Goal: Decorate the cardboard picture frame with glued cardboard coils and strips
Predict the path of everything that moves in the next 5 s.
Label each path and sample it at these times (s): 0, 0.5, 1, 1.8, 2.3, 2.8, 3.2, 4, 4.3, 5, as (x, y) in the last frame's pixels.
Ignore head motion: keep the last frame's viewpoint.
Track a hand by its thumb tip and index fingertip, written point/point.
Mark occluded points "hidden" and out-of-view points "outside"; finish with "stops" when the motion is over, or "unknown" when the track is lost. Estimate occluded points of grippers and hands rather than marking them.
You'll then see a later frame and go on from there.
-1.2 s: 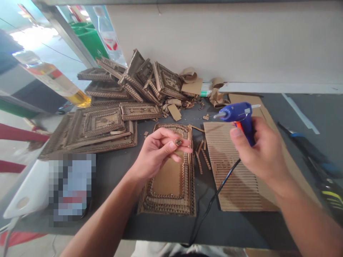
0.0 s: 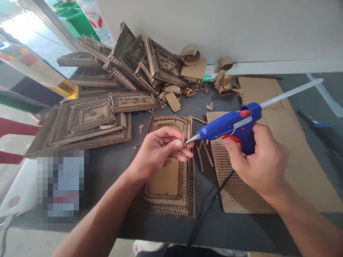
blue hot glue gun: (238, 126) (238, 125) (236, 125) (235, 126) (237, 126) (240, 125) (242, 124) (246, 123) (244, 124) (242, 123)

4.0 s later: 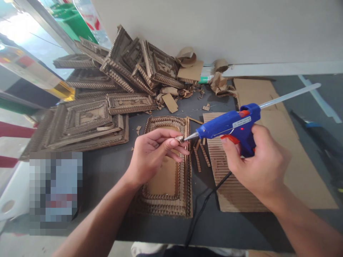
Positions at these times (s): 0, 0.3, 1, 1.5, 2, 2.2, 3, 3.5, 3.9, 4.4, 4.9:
right hand: (224, 138)/(234, 134) (223, 137)/(234, 135) (224, 137)/(233, 129) (225, 136)/(234, 128) (226, 136)/(234, 129) (226, 136)/(233, 129) (222, 138)/(234, 135) (222, 138)/(235, 136) (225, 137)/(233, 130) (226, 136)/(233, 129) (213, 139)/(237, 131)

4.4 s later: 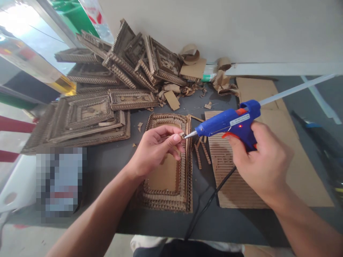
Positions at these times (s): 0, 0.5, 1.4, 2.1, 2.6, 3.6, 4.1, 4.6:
right hand: (228, 134)/(235, 127) (215, 136)/(239, 129) (223, 137)/(234, 136) (225, 137)/(234, 130) (226, 136)/(234, 130) (226, 137)/(233, 129) (226, 136)/(235, 131) (224, 137)/(236, 140)

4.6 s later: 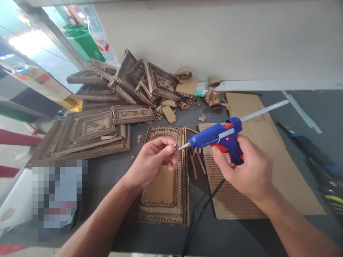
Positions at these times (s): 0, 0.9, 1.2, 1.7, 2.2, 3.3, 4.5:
blue hot glue gun: (222, 136) (220, 134) (219, 134) (221, 133) (220, 132) (228, 125) (228, 126)
small cardboard coil: (175, 148) (175, 146) (169, 141) (163, 138) (168, 144) hidden (172, 149)
left hand: (178, 147)/(175, 147) (179, 146)/(174, 147) (170, 142)/(167, 141) (165, 138)/(162, 137) (168, 146)/(167, 142) (174, 156)/(178, 156) (171, 150)/(173, 151)
right hand: (215, 148)/(226, 151) (213, 146)/(224, 142) (213, 146)/(223, 144) (212, 145)/(222, 144) (213, 145)/(222, 143) (218, 140)/(225, 141) (217, 141)/(225, 143)

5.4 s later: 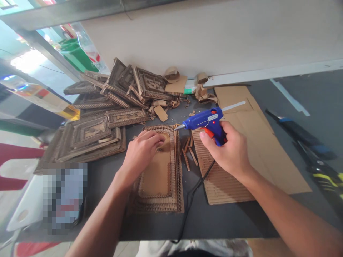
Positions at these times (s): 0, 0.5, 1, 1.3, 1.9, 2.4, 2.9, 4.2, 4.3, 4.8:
blue hot glue gun: (210, 120) (209, 120) (209, 120) (214, 116) (230, 122) (228, 125) stops
right hand: (201, 134)/(211, 136) (201, 135)/(210, 136) (200, 135)/(210, 137) (204, 131)/(212, 132) (223, 131)/(231, 134) (232, 131)/(234, 133) (225, 131)/(235, 128) (169, 150)/(168, 147) stops

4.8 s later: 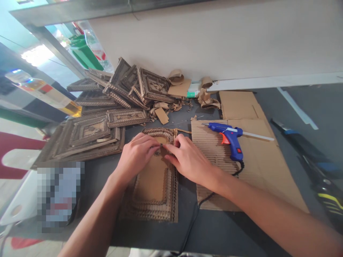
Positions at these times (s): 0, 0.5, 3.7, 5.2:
right hand: (167, 156)/(164, 150) (167, 156)/(164, 150) (220, 217)/(193, 198) (169, 147)/(162, 148)

